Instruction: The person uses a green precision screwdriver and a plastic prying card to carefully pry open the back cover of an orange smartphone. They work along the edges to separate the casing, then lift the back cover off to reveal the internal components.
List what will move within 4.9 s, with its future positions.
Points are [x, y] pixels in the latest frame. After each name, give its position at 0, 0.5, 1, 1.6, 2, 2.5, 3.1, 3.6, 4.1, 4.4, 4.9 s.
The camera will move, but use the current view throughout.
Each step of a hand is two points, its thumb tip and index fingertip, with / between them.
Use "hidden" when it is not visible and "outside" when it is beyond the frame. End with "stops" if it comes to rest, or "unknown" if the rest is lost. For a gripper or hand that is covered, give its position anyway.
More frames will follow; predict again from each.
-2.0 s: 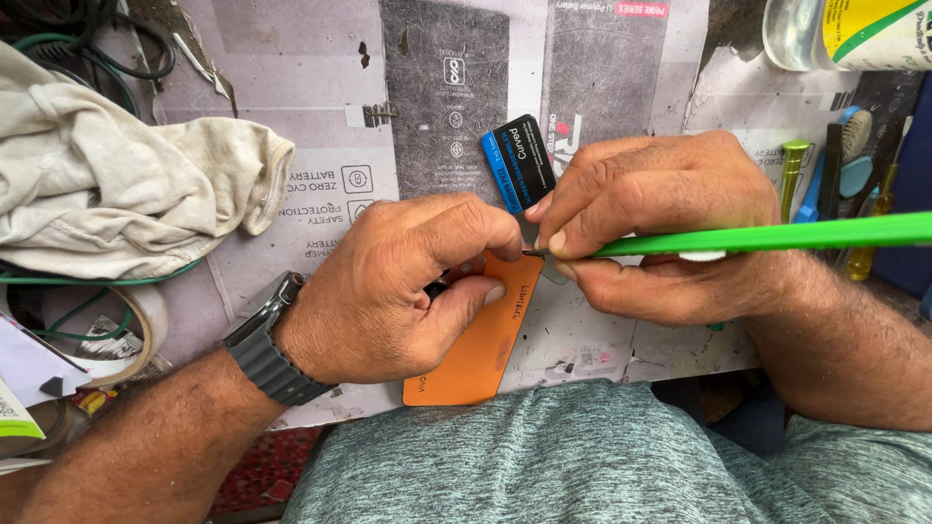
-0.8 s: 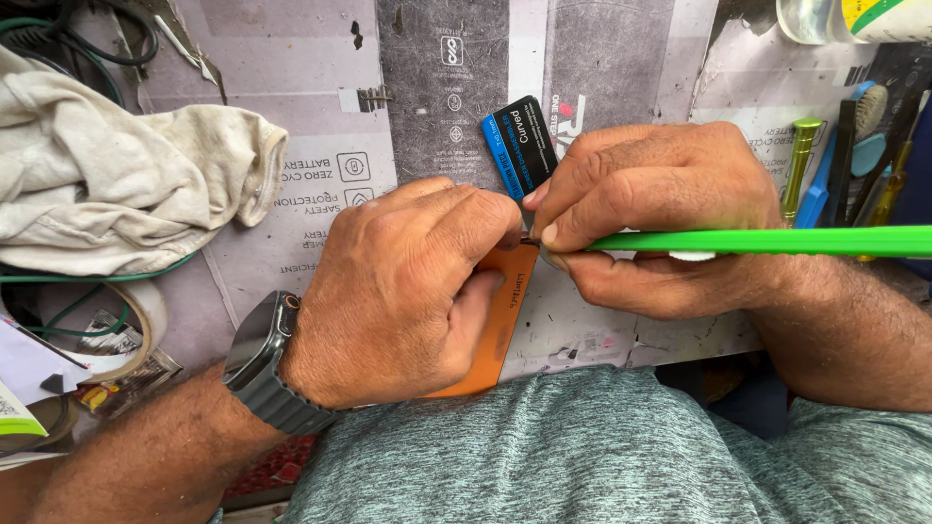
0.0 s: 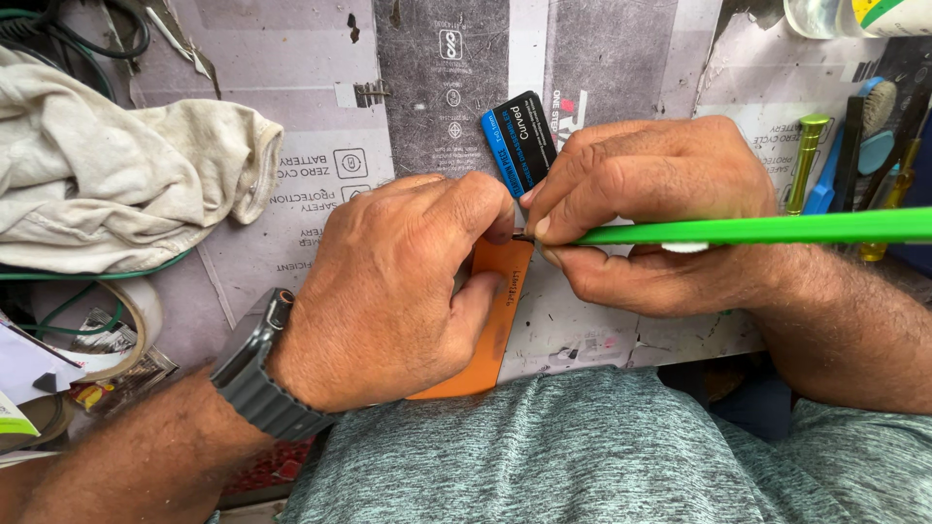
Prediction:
orange smartphone: [488, 317] [484, 319] [468, 336] [470, 337] [470, 337] [467, 337] [482, 351] [499, 370] [512, 354] [522, 353] [525, 352]
green utility knife: [735, 230] [763, 169] [650, 74] stops
blue and black prying card with metal blade: [524, 160] [524, 160] [524, 160] [510, 195] [697, 179] [635, 190] [700, 254] [722, 286] [735, 276] [724, 276] [726, 283]
left hand: [489, 273]/[493, 227] [469, 273]/[490, 224] [465, 280]/[474, 242] [456, 278]/[473, 244] [464, 279]/[477, 247] [467, 282]/[475, 243] [511, 403]/[559, 301] [489, 314]/[571, 311] [516, 305]/[585, 269] [519, 302]/[584, 261] [526, 303]/[587, 264]
right hand: [558, 257]/[561, 231] [595, 215]/[599, 186] [639, 195]/[686, 89] [526, 231]/[528, 117] [626, 184]/[651, 154] [570, 223]/[572, 196] [614, 273]/[613, 253] [617, 295]/[622, 275] [632, 286]/[638, 269] [626, 284]/[633, 276] [623, 295]/[630, 280]

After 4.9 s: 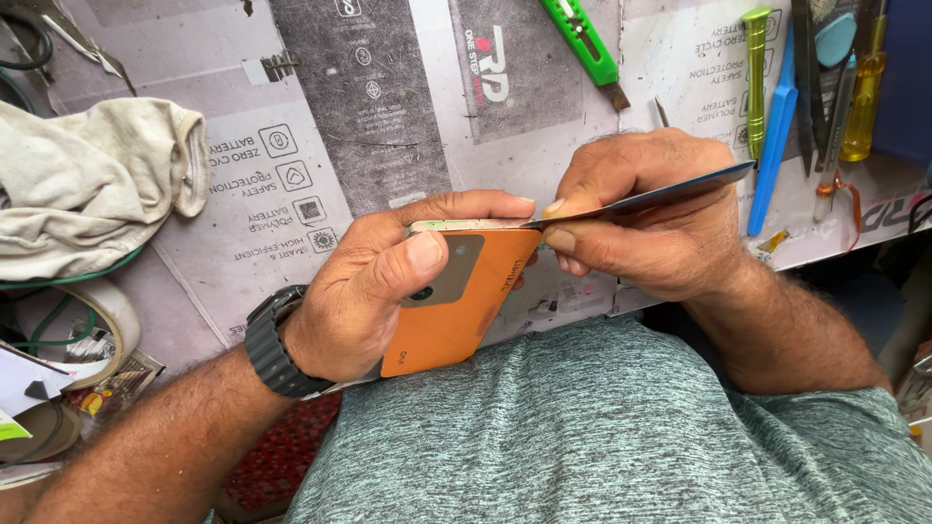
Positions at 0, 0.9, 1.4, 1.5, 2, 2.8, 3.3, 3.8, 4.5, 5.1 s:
orange smartphone: [456, 300] [444, 304] [435, 316] [434, 316] stops
blue and black prying card with metal blade: [644, 198] [630, 198] [630, 192] [626, 189] [621, 167] [629, 195] [624, 195] [621, 205] [605, 201] [616, 216]
left hand: [430, 243]/[520, 208] [407, 253]/[519, 215] [386, 252]/[522, 245] [391, 253]/[527, 249] [404, 249]/[527, 248] [398, 227]/[521, 265] [402, 230]/[521, 269] [417, 233]/[520, 293] [433, 244]/[527, 280] [427, 251]/[520, 289]
right hand: [558, 233]/[561, 217] [566, 232]/[557, 220] [556, 217]/[554, 193] [551, 219]/[548, 195] [552, 224]/[544, 196] [526, 237]/[521, 208] [527, 234]/[516, 211] [521, 235]/[513, 216] [515, 248]/[506, 235] [503, 246]/[506, 223]

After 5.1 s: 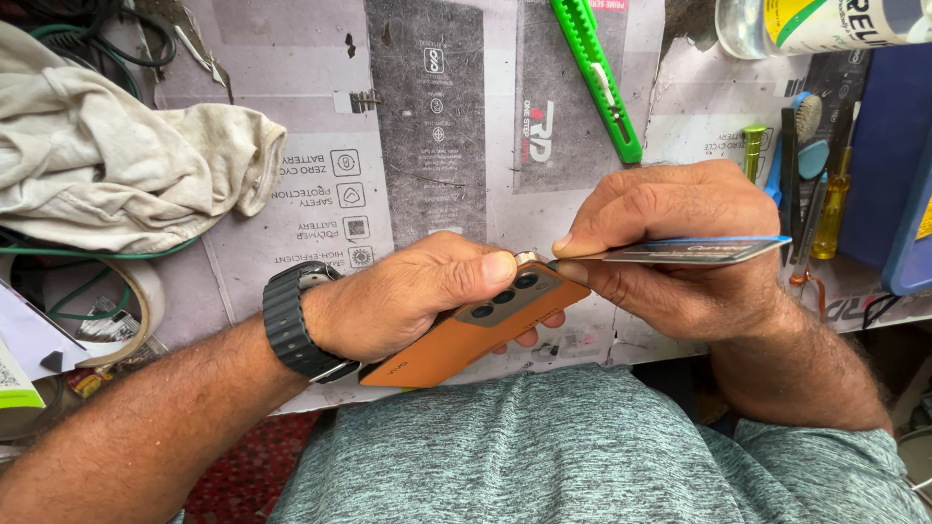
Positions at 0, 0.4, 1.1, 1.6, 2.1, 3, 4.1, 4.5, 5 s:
orange smartphone: [478, 326] [478, 327] [478, 327] [477, 330] [472, 336] [480, 299] [477, 282] stops
blue and black prying card with metal blade: [670, 250] [664, 256] [656, 273] [654, 290] [646, 310] [697, 188] [680, 166] [674, 156] [665, 158]
left hand: [500, 262]/[555, 311] [508, 260]/[555, 318] [515, 261]/[554, 321] [517, 266]/[545, 330] [519, 273]/[542, 339] [474, 215]/[555, 259] [424, 185]/[529, 169] [425, 176]/[539, 175] [420, 165]/[529, 182]
right hand: [562, 267]/[571, 247] [557, 269]/[574, 246] [555, 270]/[573, 242] [574, 283]/[564, 248] [567, 294]/[559, 266] [599, 241]/[599, 210] [606, 208]/[589, 216] [603, 205]/[588, 210] [588, 195]/[564, 204]

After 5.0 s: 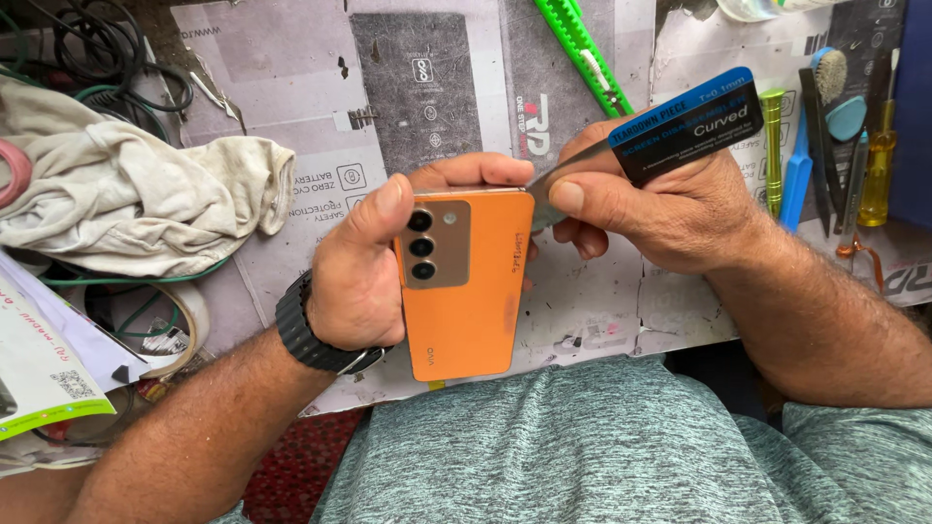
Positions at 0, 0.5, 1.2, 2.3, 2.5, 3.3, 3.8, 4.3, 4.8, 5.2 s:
orange smartphone: [463, 282] [456, 280] [460, 282] [459, 284] [458, 283] [401, 211] [428, 255] [461, 284] [443, 261] [445, 269]
blue and black prying card with metal blade: [650, 146] [643, 146] [653, 151] [636, 181] [634, 183] [593, 217] [620, 214] [702, 270] [651, 256] [650, 254]
left hand: [388, 181]/[513, 183] [385, 168]/[494, 162] [393, 186]/[503, 175] [395, 184]/[499, 182] [395, 185]/[499, 183] [275, 130]/[398, 111] [277, 159]/[402, 137] [295, 160]/[476, 142] [320, 136]/[468, 137] [316, 148]/[478, 142]
right hand: [573, 190]/[553, 201] [570, 185]/[552, 202] [568, 204]/[553, 213] [548, 228]/[543, 235] [548, 228]/[550, 236] [525, 276]/[521, 276] [548, 278]/[546, 285] [596, 321]/[574, 318] [567, 312]/[568, 314] [568, 315]/[576, 314]

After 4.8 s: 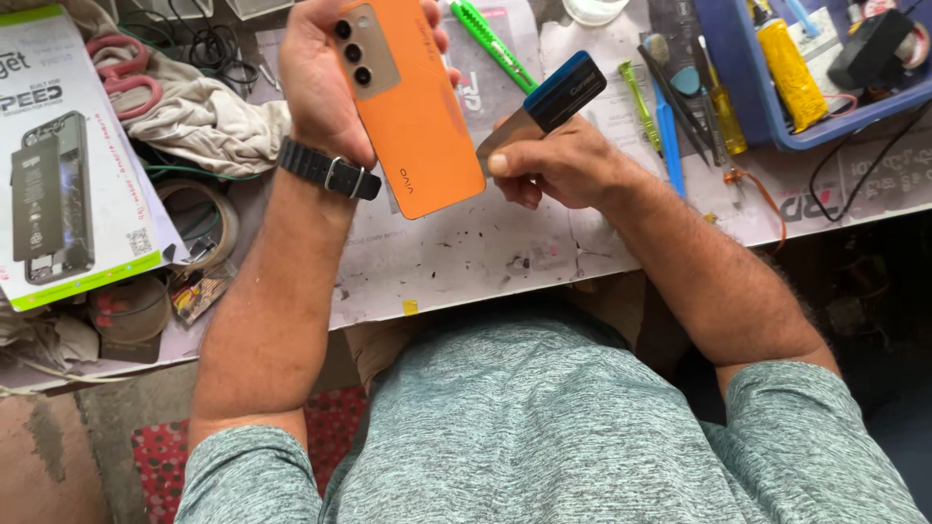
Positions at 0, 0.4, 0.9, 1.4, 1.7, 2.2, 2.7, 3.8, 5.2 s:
orange smartphone: [408, 99] [409, 102] [406, 90] [394, 53] [393, 57] [402, 65] [411, 61] [415, 56] [415, 72]
blue and black prying card with metal blade: [546, 108] [546, 108] [558, 97] [559, 79] [541, 82] [532, 91] [547, 87] [590, 87] [526, 127]
left hand: outside/[409, 0] outside/[413, 0] outside [306, 1]/outside outside outside/[445, 2] outside outside [306, 29]/outside
right hand: [502, 163]/[509, 179] [503, 165]/[516, 181] [511, 145]/[521, 164] [510, 122]/[503, 147] [493, 126]/[493, 150] [489, 140]/[497, 161] [503, 137]/[506, 155] [524, 119]/[522, 143] [472, 151]/[466, 175]

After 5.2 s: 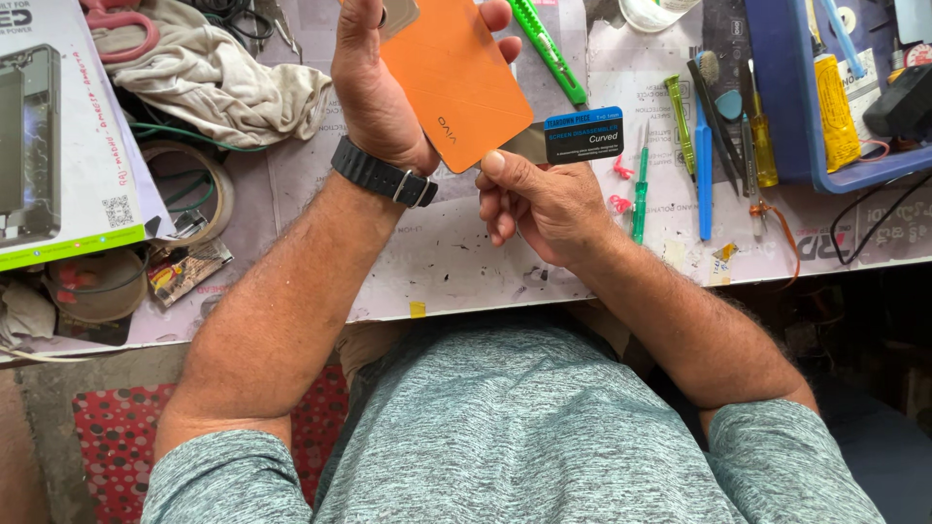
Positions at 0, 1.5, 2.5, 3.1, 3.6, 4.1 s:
orange smartphone: [454, 65] [447, 81] [449, 66] [475, 59] [490, 80] [509, 107]
blue and black prying card with metal blade: [561, 140] [540, 164] [564, 166] [601, 133] [631, 81] [668, 37]
left hand: outside [347, 5]/[458, 3] outside outside outside/[539, 20] [465, 19]/[562, 60]
right hand: [501, 158]/[489, 182] [502, 172]/[483, 192] [525, 174]/[507, 195] [559, 146]/[547, 166] [584, 97]/[568, 129] [620, 57]/[592, 96]

